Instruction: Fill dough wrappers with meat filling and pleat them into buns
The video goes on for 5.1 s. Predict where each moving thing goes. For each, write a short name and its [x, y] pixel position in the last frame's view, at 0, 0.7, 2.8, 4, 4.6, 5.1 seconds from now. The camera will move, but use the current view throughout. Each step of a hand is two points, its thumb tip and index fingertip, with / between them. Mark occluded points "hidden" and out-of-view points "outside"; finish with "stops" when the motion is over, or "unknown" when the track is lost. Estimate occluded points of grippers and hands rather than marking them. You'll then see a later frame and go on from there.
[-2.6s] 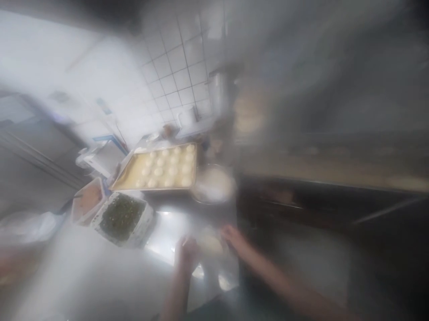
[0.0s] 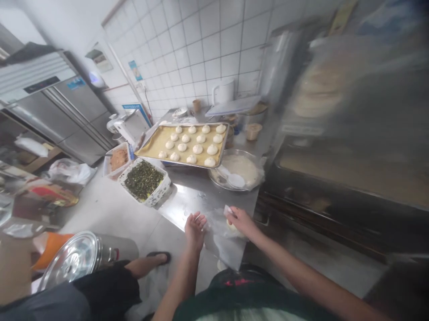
clear plastic bag with steamed bun: [229, 225] [201, 212] [80, 173] [12, 195] outside outside
left hand: [193, 214]/[199, 213] [142, 226]/[149, 220] [38, 168]/[46, 164] outside outside outside
right hand: [225, 214]/[231, 220] [216, 192]/[213, 192] [55, 164]/[59, 163] outside outside outside

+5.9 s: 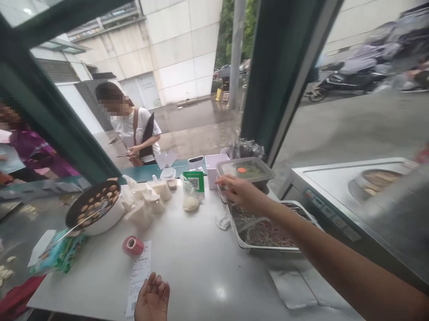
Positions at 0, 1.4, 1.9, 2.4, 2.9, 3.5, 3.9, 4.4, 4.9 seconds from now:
right hand: [225, 193]/[217, 187] outside outside outside outside outside outside outside outside

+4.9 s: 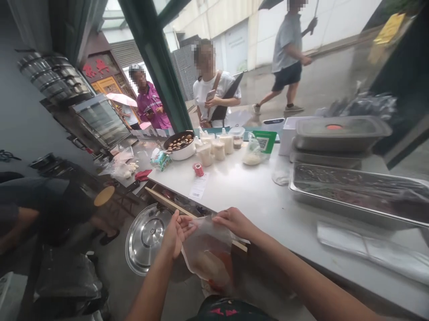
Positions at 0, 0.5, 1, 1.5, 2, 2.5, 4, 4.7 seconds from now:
empty clear plastic bag: [206, 247] [173, 195] [173, 189] [179, 183] [173, 181] [173, 173] [171, 185] hidden
left hand: [178, 211]/[189, 219] [154, 183]/[161, 186] [164, 184]/[172, 184] [165, 181]/[171, 181] [161, 178]/[167, 178] [161, 176]/[167, 175] [160, 189]/[169, 189] [153, 188]/[161, 187]
right hand: [213, 220]/[217, 228] [175, 190]/[178, 196] [173, 183]/[179, 185] [179, 175]/[179, 181] [172, 172]/[175, 176] [173, 168]/[176, 171] [176, 178]/[177, 182] unknown

